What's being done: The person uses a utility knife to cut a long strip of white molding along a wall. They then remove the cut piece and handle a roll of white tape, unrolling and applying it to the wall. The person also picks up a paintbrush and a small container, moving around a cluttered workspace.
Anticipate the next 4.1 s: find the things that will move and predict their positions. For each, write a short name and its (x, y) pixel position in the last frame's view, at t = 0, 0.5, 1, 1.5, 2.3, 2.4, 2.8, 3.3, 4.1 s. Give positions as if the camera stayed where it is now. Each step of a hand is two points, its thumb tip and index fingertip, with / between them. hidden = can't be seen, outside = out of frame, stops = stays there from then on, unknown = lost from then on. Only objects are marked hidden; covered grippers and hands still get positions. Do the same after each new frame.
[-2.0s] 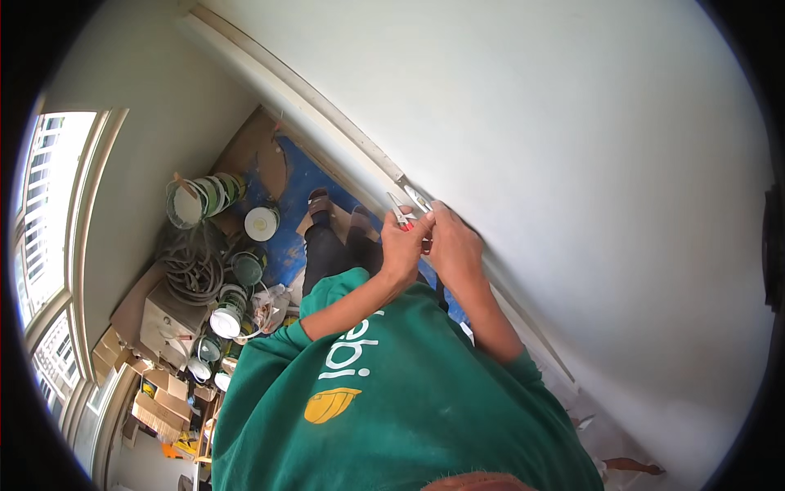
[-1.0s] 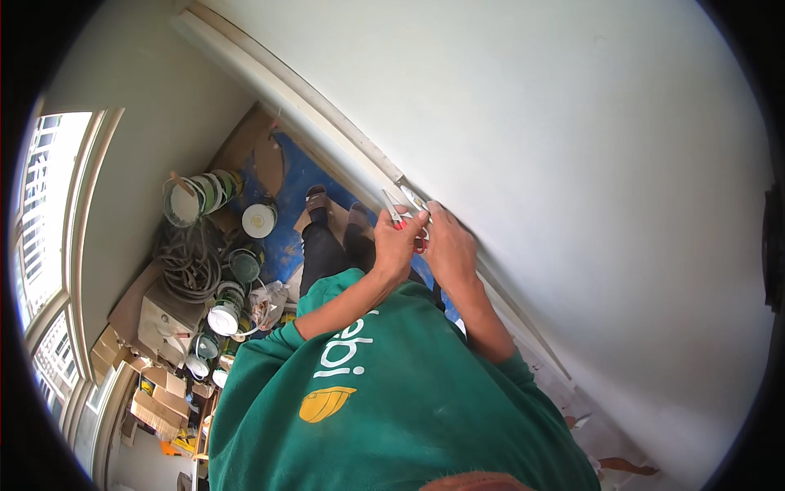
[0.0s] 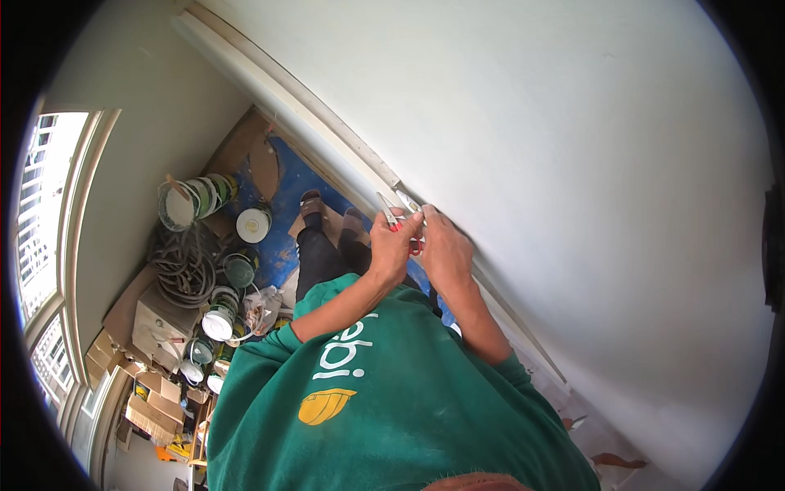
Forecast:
silver utility knife: (412, 205) (412, 206) (416, 207) (413, 207) (412, 204) (412, 203) (424, 214) (422, 222) (342, 233)
red-handled scissors: (392, 221) (392, 222) (396, 221) (396, 225) (394, 220) (394, 219) (383, 222) (356, 228) (335, 222)
left hand: (418, 213)/(405, 212) (417, 213)/(404, 213) (422, 215)/(406, 216) (421, 217)/(407, 218) (421, 215)/(408, 217) (419, 215)/(406, 217) (409, 213)/(397, 219) (379, 219)/(373, 225) (348, 205)/(343, 211)
right hand: (427, 228)/(429, 209) (424, 229)/(429, 209) (428, 226)/(428, 217) (425, 225)/(430, 208) (422, 225)/(426, 214) (420, 222)/(425, 216) (429, 234)/(435, 220) (415, 239)/(428, 215) (400, 219)/(409, 199)

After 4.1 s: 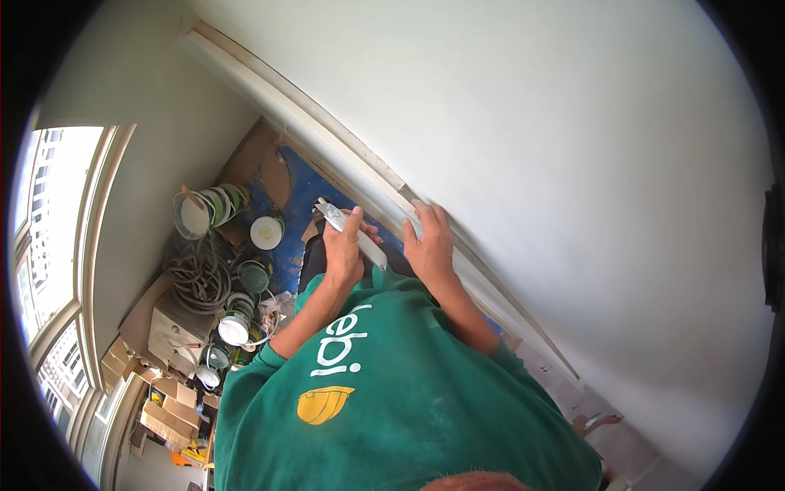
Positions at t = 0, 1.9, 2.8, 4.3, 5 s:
silver utility knife: (355, 236) (414, 236) (425, 211) (414, 200) (408, 201)
red-handled scissors: (347, 226) (404, 239) (394, 224) (394, 215) (416, 239)
left hand: (359, 210)/(355, 215) (386, 221)/(402, 223) (412, 210)/(397, 208) (413, 208)/(406, 212) (413, 205)/(436, 201)
right hand: (408, 221)/(416, 203) (431, 266)/(429, 239) (435, 228)/(436, 221) (421, 222)/(420, 213) (421, 216)/(421, 211)

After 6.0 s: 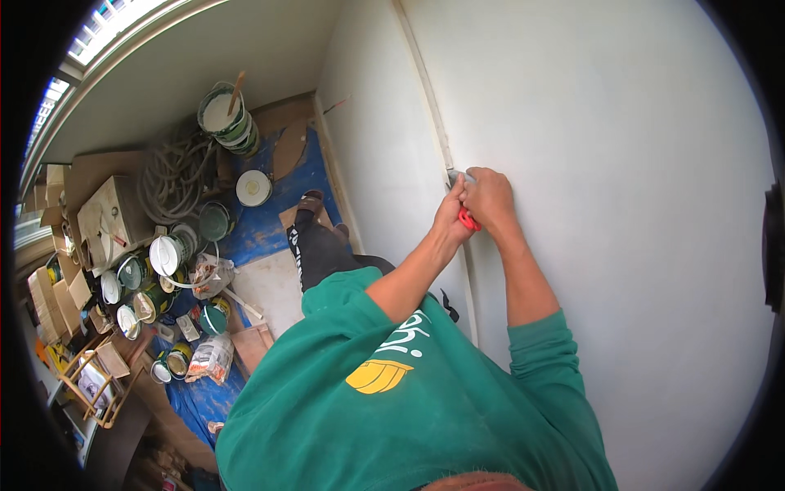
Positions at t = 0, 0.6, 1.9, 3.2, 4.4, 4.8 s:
silver utility knife: (464, 178) (496, 167) (339, 219) (336, 191) (324, 177) (326, 170)
red-handled scissors: (465, 215) (488, 221) (327, 243) (322, 216) (306, 197) (309, 190)
left hand: (458, 174)/(461, 193) (490, 166)/(497, 192) (338, 203)/(339, 217) (338, 176)/(330, 193) (327, 163)/(317, 178) (332, 159)/(321, 172)
right hand: (469, 183)/(473, 172) (504, 187)/(504, 172) (428, 187)/(431, 180) (431, 192)/(437, 178) (437, 197)/(444, 181) (438, 201)/(441, 187)

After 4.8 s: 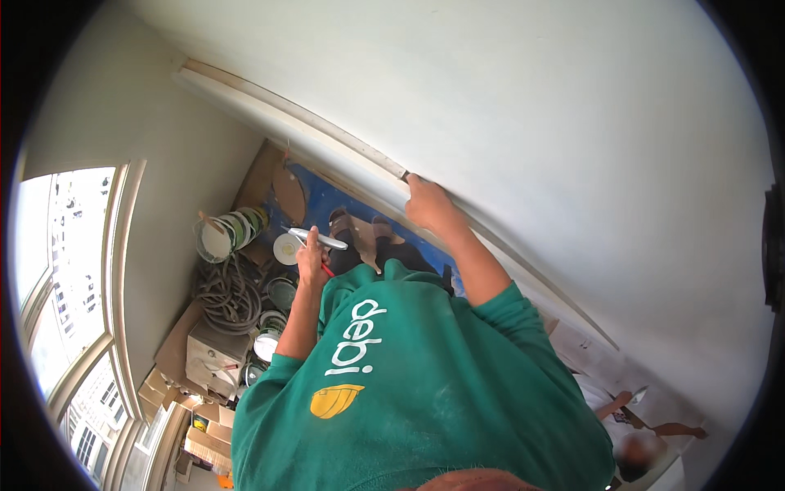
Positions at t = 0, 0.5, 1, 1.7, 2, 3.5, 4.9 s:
silver utility knife: (319, 238) (312, 240) (315, 241) (312, 241) (310, 240) (303, 238) (286, 252)
red-handled scissors: (320, 264) (314, 267) (316, 265) (314, 266) (314, 266) (306, 262) (295, 272)
left hand: (315, 228)/(317, 242) (309, 230)/(310, 246) (312, 229)/(313, 245) (308, 229)/(310, 245) (306, 229)/(309, 245) (300, 226)/(304, 242) (281, 241)/(287, 255)
right hand: (417, 200)/(413, 180) (421, 209)/(424, 187) (418, 210)/(418, 192) (418, 211)/(426, 196) (427, 202)/(426, 188) (412, 199)/(413, 190) (432, 206)/(433, 188)

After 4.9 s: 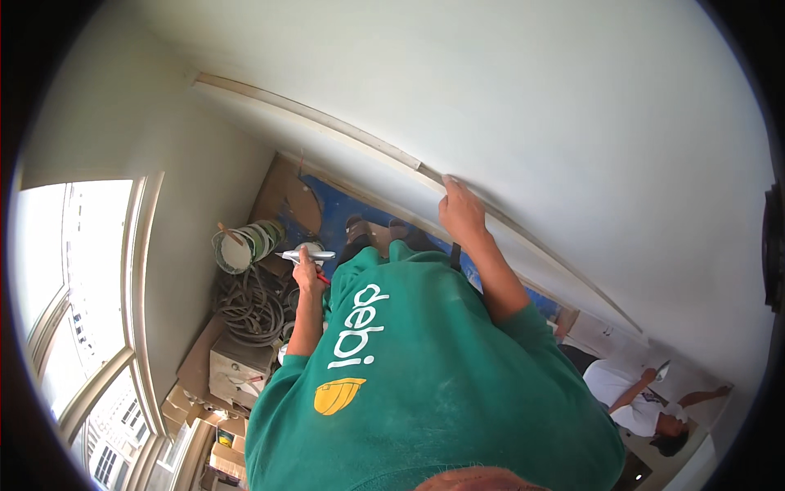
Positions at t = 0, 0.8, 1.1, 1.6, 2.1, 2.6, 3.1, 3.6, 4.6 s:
silver utility knife: (309, 255) (316, 235) (307, 233) (317, 235) (303, 247) (318, 231) (351, 245) (436, 237) (486, 412)
red-handled scissors: (319, 275) (317, 258) (309, 255) (318, 258) (308, 271) (323, 258) (347, 270) (409, 308) (498, 357)
left hand: (304, 245)/(310, 258) (313, 222)/(315, 240) (304, 220)/(308, 239) (316, 224)/(314, 241) (303, 240)/(303, 255) (322, 220)/(319, 236) (361, 237)/(348, 242) (438, 253)/(425, 244) (515, 368)/(505, 363)
right hand: (450, 196)/(449, 179) (420, 193)/(422, 183) (416, 192)/(419, 183) (427, 193)/(427, 184) (413, 186)/(413, 181) (401, 194)/(409, 170) (477, 219)/(476, 216) (493, 240)/(498, 234) (486, 419)/(490, 408)

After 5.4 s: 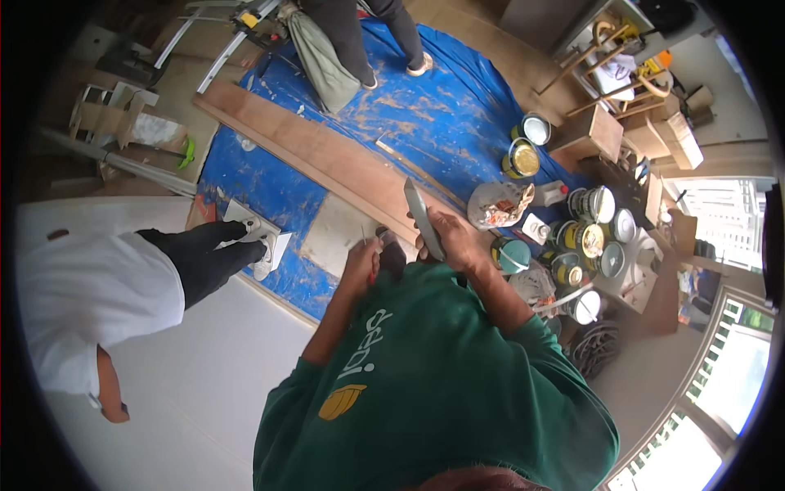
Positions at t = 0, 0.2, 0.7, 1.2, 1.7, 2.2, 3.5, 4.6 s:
silver utility knife: (423, 221) (440, 174) (510, 114) (533, 84) (550, 46) (582, 121) (492, 79) (570, 105)
red-handled scissors: (370, 260) (355, 217) (382, 127) (404, 66) (419, 27) hidden hidden hidden
left hand: (376, 245)/(382, 250) (362, 187)/(368, 195) (329, 204)/(332, 197) (382, 116)/(375, 121) (434, 20)/(431, 22) (465, 2)/(461, 0) (525, 17)/(514, 16) (574, 115)/(564, 115)
right hand: (434, 213)/(417, 229) (453, 160)/(432, 169) (514, 95)/(493, 109) (535, 77)/(526, 79) (551, 43)/(548, 44) (579, 115)/(579, 124) (493, 69)/(487, 81) (563, 94)/(566, 108)

